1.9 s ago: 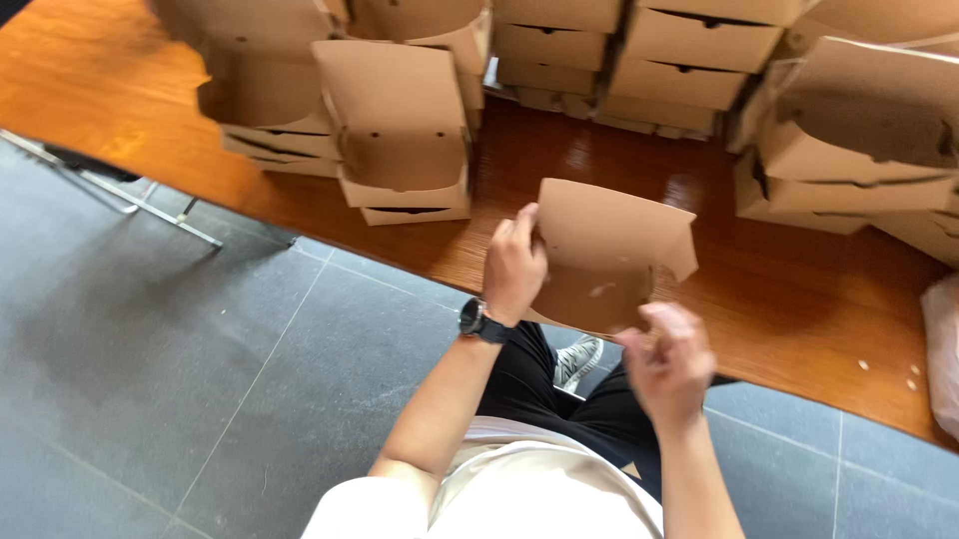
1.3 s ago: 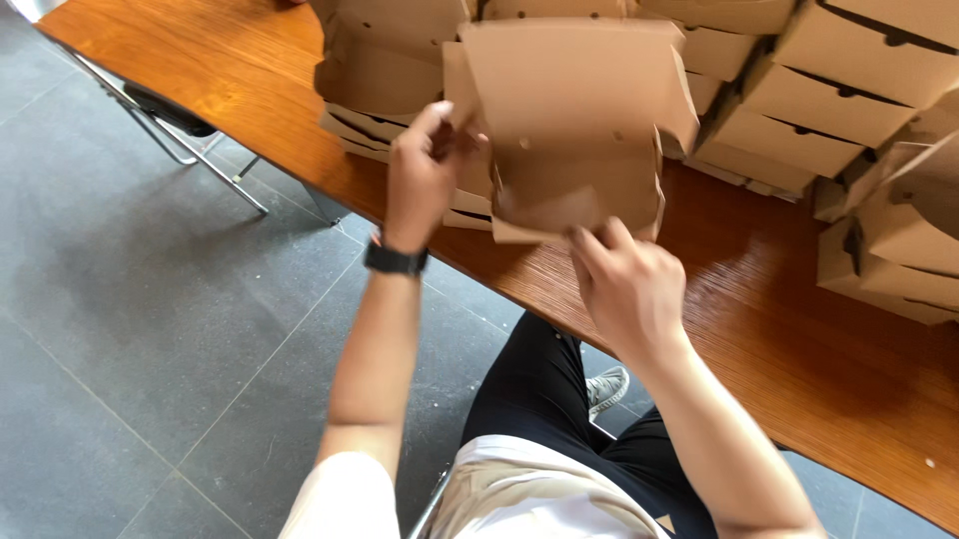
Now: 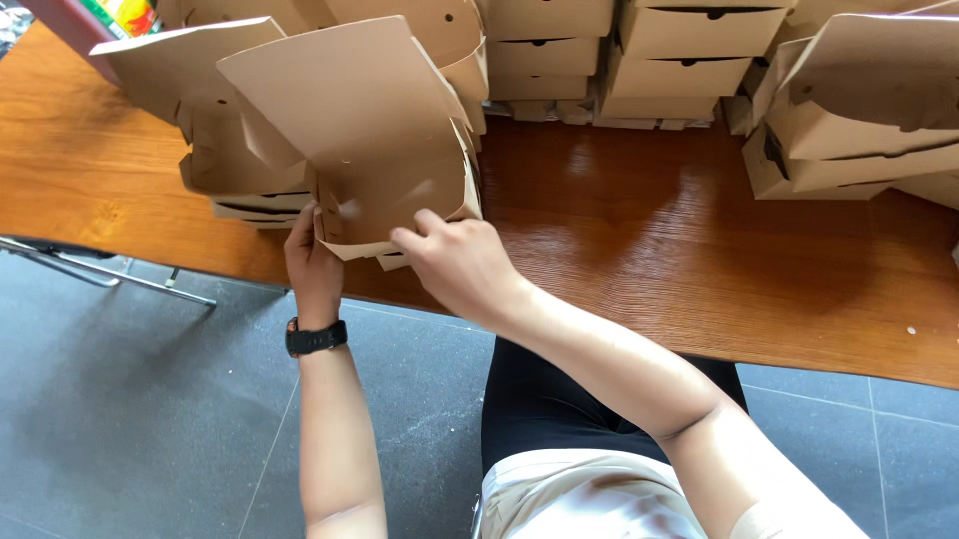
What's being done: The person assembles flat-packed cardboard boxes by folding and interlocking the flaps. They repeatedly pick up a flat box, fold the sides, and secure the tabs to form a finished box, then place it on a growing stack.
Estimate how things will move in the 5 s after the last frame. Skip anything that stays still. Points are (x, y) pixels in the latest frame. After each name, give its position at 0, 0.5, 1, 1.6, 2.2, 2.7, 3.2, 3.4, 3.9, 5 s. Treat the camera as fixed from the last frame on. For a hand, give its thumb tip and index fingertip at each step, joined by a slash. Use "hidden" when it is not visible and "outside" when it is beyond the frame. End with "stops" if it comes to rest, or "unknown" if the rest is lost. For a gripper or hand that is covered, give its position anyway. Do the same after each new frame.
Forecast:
assembled brown cardboard box with open lid: (375, 153) (408, 147) (417, 145) (365, 153) stops
brown die-cut foldable cardboard box: hidden hidden hidden outside outside outside outside outside outside (657, 237)
left hand: (317, 212)/(339, 199) (339, 208)/(339, 198) (360, 246)/(353, 219) (641, 305)/(648, 296) outside outside outside outside outside/(955, 295) (704, 272)/(683, 275)
right hand: (420, 245)/(410, 249) (434, 232)/(430, 226) (431, 227)/(414, 195) (784, 315)/(790, 298) outside outside outside outside outside (715, 299)/(703, 282)

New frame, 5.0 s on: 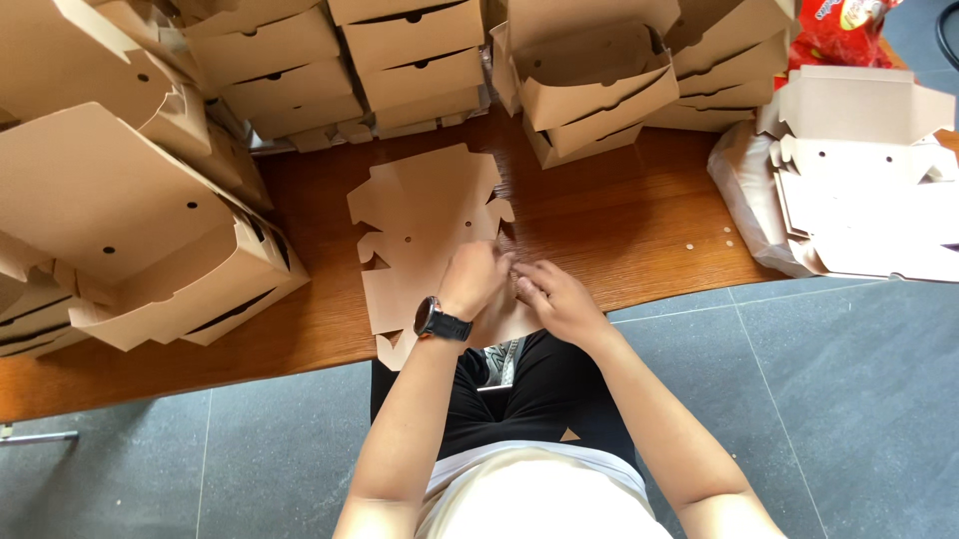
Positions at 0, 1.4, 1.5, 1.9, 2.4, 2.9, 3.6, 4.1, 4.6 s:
brown die-cut foldable cardboard box: (437, 247) (442, 242) (442, 242) (430, 238) (432, 236) (439, 235) (443, 235) (437, 237) (413, 243)
left hand: (514, 258)/(502, 264) (494, 283)/(496, 290) (495, 283)/(496, 290) (494, 278)/(495, 282) (494, 290)/(496, 281) (497, 279)/(500, 276) (504, 280)/(505, 279) (452, 307)/(486, 271) (422, 326)/(421, 323)
right hand: (523, 282)/(513, 268) (514, 285)/(511, 286) (512, 287)/(508, 287) (515, 287)/(519, 292) (501, 282)/(510, 290) (507, 286)/(499, 280) (518, 283)/(499, 262) (529, 278)/(520, 282) (534, 231)/(508, 219)

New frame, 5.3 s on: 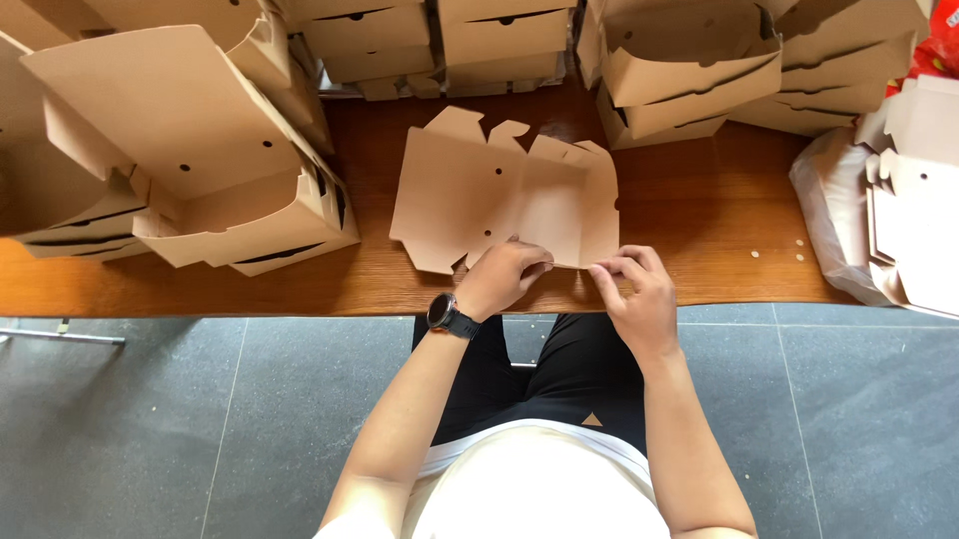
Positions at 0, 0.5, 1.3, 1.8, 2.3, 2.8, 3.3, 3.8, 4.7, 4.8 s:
brown die-cut foldable cardboard box: (506, 199) (500, 214) (506, 226) (510, 222) (513, 220) (512, 215) (498, 228) stops
left hand: (544, 266)/(552, 265) (550, 263)/(556, 263) (571, 251)/(576, 257) (582, 258)/(592, 256) (579, 259)/(595, 252) (585, 247)/(592, 249) (569, 270)/(570, 264) (569, 261)/(570, 257) stops
right hand: (592, 267)/(600, 265) (627, 268)/(621, 279) (612, 257)/(603, 267) (608, 260)/(603, 271) (591, 265)/(596, 283) (584, 265)/(587, 284) (588, 258)/(587, 276) (591, 253)/(579, 271) (590, 253)/(586, 250) (582, 255)/(582, 250)

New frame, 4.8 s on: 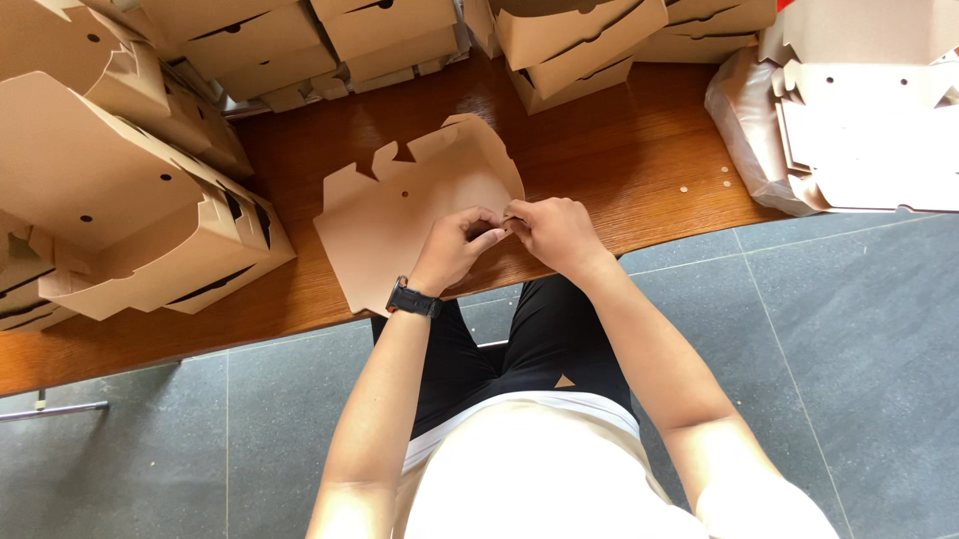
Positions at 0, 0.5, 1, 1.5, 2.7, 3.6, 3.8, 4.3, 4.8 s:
brown die-cut foldable cardboard box: (420, 211) (412, 216) (434, 239) (440, 253) (436, 250) stops
left hand: (503, 233)/(505, 224) (498, 227)/(496, 225) (499, 192)/(491, 199) (482, 231)/(478, 221) (488, 240)/(488, 229) (486, 247)/(491, 231) (484, 252)/(489, 236) (484, 246)/(491, 232) (485, 244)/(493, 238)
right hand: (514, 223)/(513, 218) (488, 284)/(497, 285) (517, 262)/(514, 261) (512, 242)/(507, 239) (508, 244)/(506, 247) (506, 242)/(505, 247) (507, 243)/(503, 247) (508, 250)/(509, 251) (508, 248)/(509, 253)

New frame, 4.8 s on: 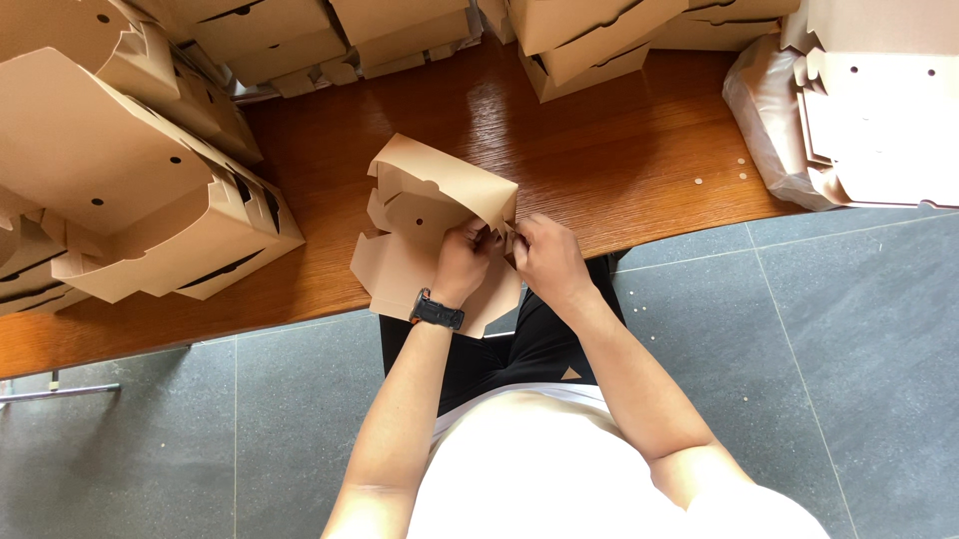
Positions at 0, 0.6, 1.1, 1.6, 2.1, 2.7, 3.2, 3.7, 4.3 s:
brown die-cut foldable cardboard box: (439, 234) (440, 232) (438, 221) (441, 190) (460, 173) (460, 166) (464, 165) (450, 182) (421, 206)
left hand: (494, 234)/(501, 228) (497, 234)/(497, 233) (503, 241)/(498, 245) (473, 256)/(477, 266) (451, 247)/(446, 267) (456, 241)/(454, 252) (452, 251)/(448, 264) (448, 220)/(454, 218) (487, 147)/(461, 190)
right hand: (517, 237)/(518, 243) (511, 237)/(514, 244) (527, 249)/(504, 236) (522, 255)/(514, 225) (484, 260)/(491, 257) (473, 254)/(482, 250) (473, 264)/(476, 256) (535, 218)/(538, 183) (519, 261)/(516, 235)

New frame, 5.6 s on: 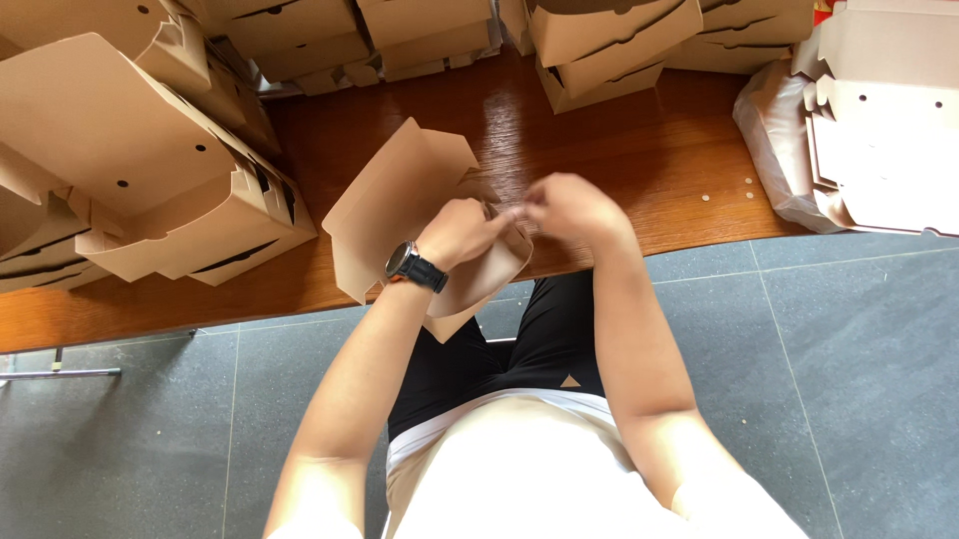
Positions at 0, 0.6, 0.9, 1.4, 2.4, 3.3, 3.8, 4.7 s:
brown die-cut foldable cardboard box: (427, 225) (445, 177) (450, 170) (428, 193) (419, 207) (436, 205) (422, 197) (235, 148)
left hand: (519, 214)/(482, 251) (490, 248)/(475, 255) (462, 238)/(462, 247) (459, 225)/(461, 232) (474, 229)/(480, 218) (482, 254)/(483, 258) (404, 270)/(408, 270) (255, 293)/(250, 277)
right hand: (526, 208)/(530, 209) (521, 203)/(519, 207) (508, 233)/(510, 247) (484, 231)/(487, 247) (490, 226)/(505, 235) (496, 224)/(515, 226) (476, 208)/(499, 212) (335, 255)/(320, 257)

